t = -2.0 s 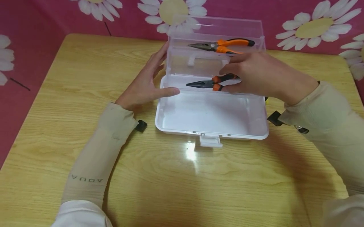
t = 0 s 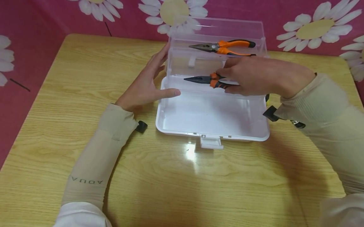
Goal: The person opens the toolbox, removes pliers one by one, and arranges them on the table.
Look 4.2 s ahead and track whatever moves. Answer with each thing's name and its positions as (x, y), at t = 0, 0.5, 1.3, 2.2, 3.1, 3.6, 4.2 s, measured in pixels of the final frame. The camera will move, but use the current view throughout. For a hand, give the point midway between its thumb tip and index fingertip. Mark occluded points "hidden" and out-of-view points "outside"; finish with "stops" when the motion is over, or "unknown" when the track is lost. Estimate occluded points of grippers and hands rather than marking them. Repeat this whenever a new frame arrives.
black-handled pliers with orange trim: (213, 80) (213, 78) (216, 78) (231, 67) (260, 60) (280, 57) (300, 51)
right hand: (222, 86) (222, 86) (223, 82) (238, 73) (260, 69) (280, 67) (297, 62)

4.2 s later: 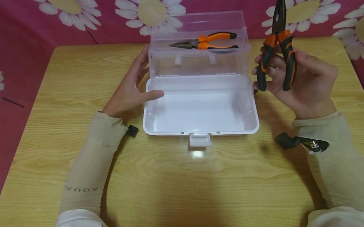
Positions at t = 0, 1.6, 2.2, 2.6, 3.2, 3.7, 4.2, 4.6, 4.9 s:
black-handled pliers with orange trim: (278, 39) hidden (312, 45) (309, 53) (301, 63) (298, 67) (297, 72) stops

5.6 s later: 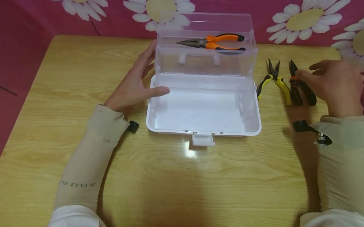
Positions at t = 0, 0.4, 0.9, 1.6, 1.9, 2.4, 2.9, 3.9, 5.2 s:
right hand: (305, 73) (301, 61) (296, 42) (263, 35) (248, 36) (230, 40) (220, 44) (212, 48) (209, 47)

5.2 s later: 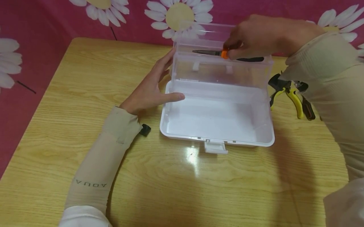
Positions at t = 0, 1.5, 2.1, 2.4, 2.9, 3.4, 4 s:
orange-handled needle-nose pliers: (225, 54) (228, 51) (232, 48) (236, 46) (242, 48) (256, 44) (270, 41)
right hand: (225, 57) (233, 57) (236, 57) (239, 57) (244, 60) (254, 56) (265, 53)

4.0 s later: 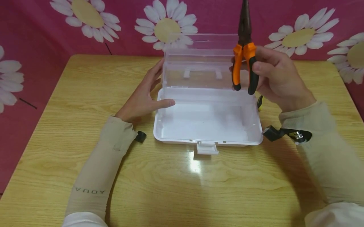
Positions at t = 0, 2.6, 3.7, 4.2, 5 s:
orange-handled needle-nose pliers: (245, 49) (330, 52) (327, 72) (322, 81) (320, 88)
right hand: (243, 59) (317, 61) (321, 78) (321, 87) (319, 95)

